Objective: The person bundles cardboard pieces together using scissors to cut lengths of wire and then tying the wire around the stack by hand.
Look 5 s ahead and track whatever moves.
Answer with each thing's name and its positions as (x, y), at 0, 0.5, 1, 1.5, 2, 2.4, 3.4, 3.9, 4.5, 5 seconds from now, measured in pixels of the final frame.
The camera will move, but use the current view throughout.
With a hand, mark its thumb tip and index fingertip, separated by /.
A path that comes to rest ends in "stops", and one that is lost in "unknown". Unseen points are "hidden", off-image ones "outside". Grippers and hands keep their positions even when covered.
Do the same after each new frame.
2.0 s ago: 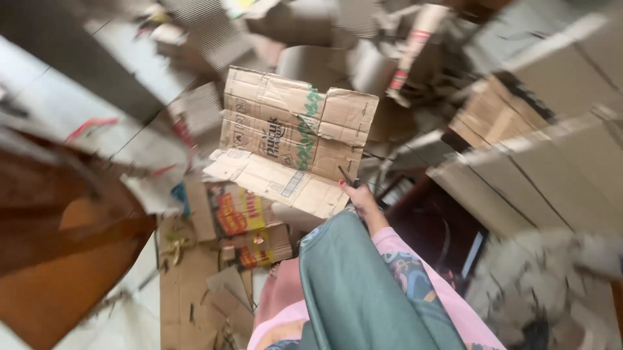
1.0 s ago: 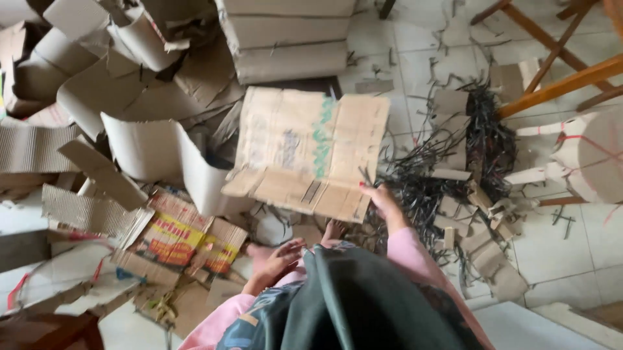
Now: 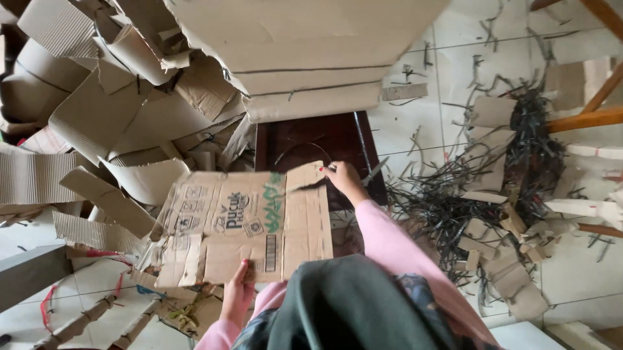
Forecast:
printed flattened cardboard box: (245, 228) (238, 219) (246, 228) (268, 246) (273, 247) (273, 251) (319, 159) (322, 162) stops
scissors with red and black handles: (374, 173) (374, 173) (374, 173) (374, 173) (369, 180) (368, 192) (413, 177) (377, 183) (369, 164) (363, 163)
long gray tying string: (330, 168) (299, 130) (309, 140) (419, 194) hidden hidden hidden hidden hidden (351, 191)
thin curved string scrap: (302, 145) (302, 145) (289, 135) hidden hidden hidden hidden hidden hidden hidden
left hand: (245, 263)/(248, 259) (241, 269)/(240, 264) (251, 271)/(248, 267) (277, 290)/(272, 279) (278, 285)/(268, 279) (281, 279)/(276, 278) (330, 193)/(320, 199) (329, 201)/(328, 210) (301, 228)/(299, 223) (349, 202)/(335, 169)
right hand: (321, 169)/(327, 172) (307, 150)/(301, 127) (314, 149)/(321, 145) (398, 196)/(407, 193) (358, 185)/(371, 193) (370, 204)/(371, 205) (414, 208)/(417, 197) (381, 208)/(383, 195) (371, 170)/(368, 177) (371, 155)/(348, 155)

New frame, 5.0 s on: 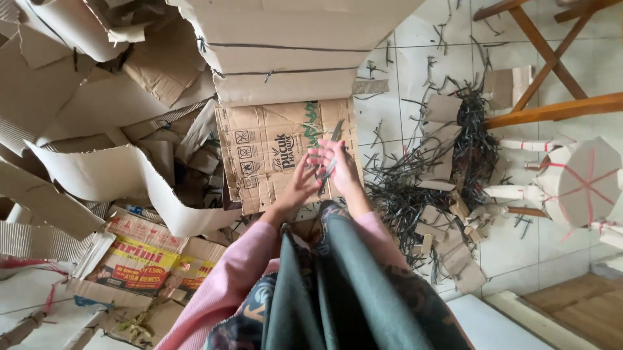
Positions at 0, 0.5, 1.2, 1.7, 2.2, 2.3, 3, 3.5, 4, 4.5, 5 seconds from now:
long gray tying string: (323, 175) (357, 208) (359, 326) outside outside outside outside outside outside outside outside
left hand: (323, 186)/(307, 153) (328, 185)/(327, 172) (366, 346)/outside outside outside outside/(357, 349) (343, 348)/(340, 349) outside outside outside outside
right hand: (343, 138)/(319, 139) (399, 187)/(365, 179) (386, 326)/(382, 314) outside outside outside outside outside outside outside outside

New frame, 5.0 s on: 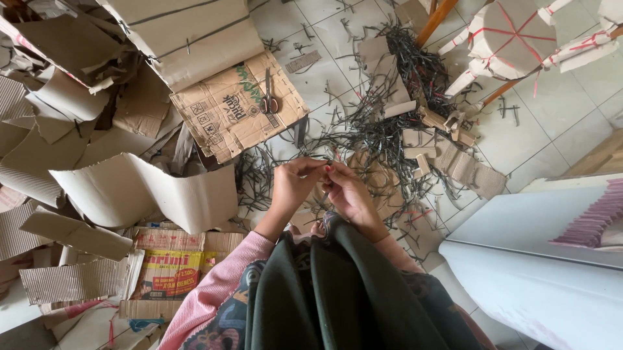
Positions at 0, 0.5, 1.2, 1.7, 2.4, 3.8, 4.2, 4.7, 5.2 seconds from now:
long gray tying string: (326, 168) (306, 163) (298, 172) (308, 196) (293, 206) (341, 109) (297, 102) (251, 88) (243, 85)
left hand: (323, 168)/(326, 162) (301, 154)/(302, 154) (300, 157)/(304, 162) (301, 210)/(306, 211) (263, 204)/(272, 201) (329, 108)/(338, 99) (291, 94)/(298, 89) (246, 89)/(252, 85) (240, 84)/(248, 82)
right hand: (328, 167)/(324, 166) (311, 174)/(310, 174) (297, 180)/(299, 184) (317, 160)/(319, 161) (317, 190)/(319, 190) (339, 125)/(350, 118) (285, 125)/(294, 116) (235, 135)/(246, 132) (230, 136)/(241, 135)

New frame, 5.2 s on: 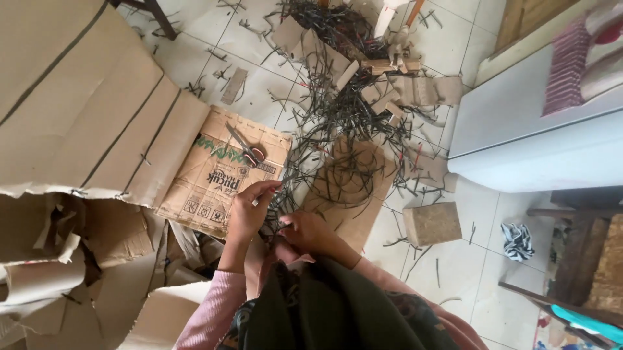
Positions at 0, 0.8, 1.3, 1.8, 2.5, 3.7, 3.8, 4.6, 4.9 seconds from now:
long gray tying string: (277, 189) (226, 204) (218, 207) (211, 220) (196, 210) (210, 197) (210, 202) (244, 178) (259, 157)
left hand: (273, 189)/(280, 184) (218, 213)/(222, 202) (211, 217)/(217, 207) (204, 225)/(210, 214) (192, 224)/(203, 211) (199, 217)/(205, 207) (197, 220)/(203, 210) (228, 192)/(236, 184) (247, 167)/(256, 159)
right hand: (278, 231)/(281, 220) (257, 274)/(251, 260) (255, 287)/(249, 274) (254, 289)/(249, 276) (253, 288)/(243, 276) (249, 279)/(248, 267) (245, 281)/(245, 269) (261, 275)/(258, 263) (285, 247)/(280, 235)

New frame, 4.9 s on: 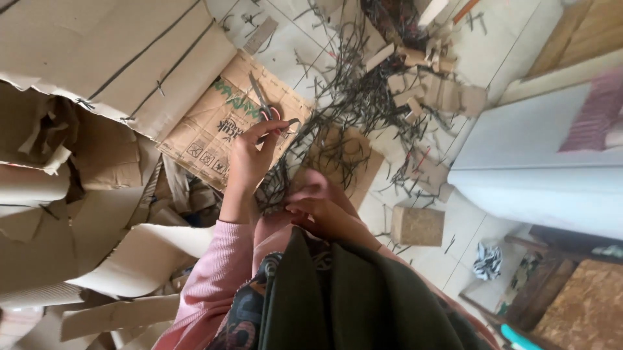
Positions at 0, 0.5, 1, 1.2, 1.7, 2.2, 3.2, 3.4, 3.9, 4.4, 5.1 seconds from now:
long gray tying string: (290, 123) (320, 76) (314, 24) (300, 40) (276, 64) (244, 107) (262, 86) (252, 91) (237, 100) (242, 114) (233, 124)
left hand: (275, 130)/(287, 124) (317, 84)/(314, 65) (288, 102)/(285, 93) (265, 121)/(265, 115) (232, 162)/(232, 157) (243, 112)/(239, 105) (261, 85)/(256, 76) (250, 91)/(248, 84) (237, 101)/(228, 92) (239, 116)/(232, 106) (209, 138)/(188, 121)
right hand: (289, 220)/(285, 207) (318, 73)/(315, 79) outside outside outside (273, 111)/(256, 92) (259, 94)/(264, 87) (250, 103)/(256, 94) (238, 93)/(233, 89) (246, 104)/(246, 104) (257, 98)/(258, 97)

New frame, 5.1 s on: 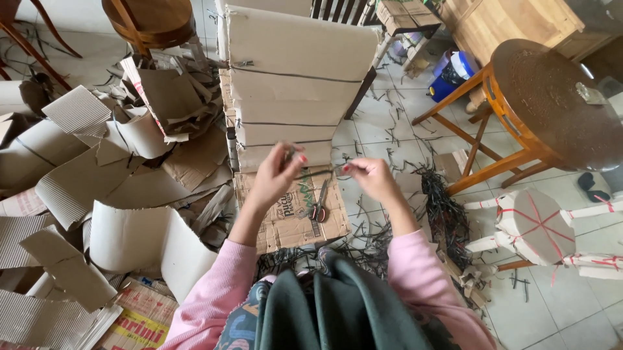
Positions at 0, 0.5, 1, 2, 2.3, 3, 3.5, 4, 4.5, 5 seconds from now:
long gray tying string: (319, 171) (305, 163) (327, 165) (202, 176) (268, 186) (277, 181) (248, 177) (307, 196) (292, 202) (299, 205)
left hand: (304, 165)/(301, 152) (268, 149)/(275, 154) (286, 181)/(278, 179) (220, 175)/(211, 176) (273, 190)/(264, 173) (267, 167)/(271, 166) (252, 167)/(257, 162) (303, 192)/(303, 198) (288, 200)/(293, 200) (309, 202)/(316, 197)
right hand: (341, 170)/(341, 171) (342, 170)/(339, 152) (358, 130)/(358, 137) (278, 211)/(280, 216) (285, 201)/(286, 203) (273, 187)/(278, 200) (344, 125)/(335, 142) (339, 95)/(332, 116) (291, 145)/(327, 127) (298, 170)/(296, 162)

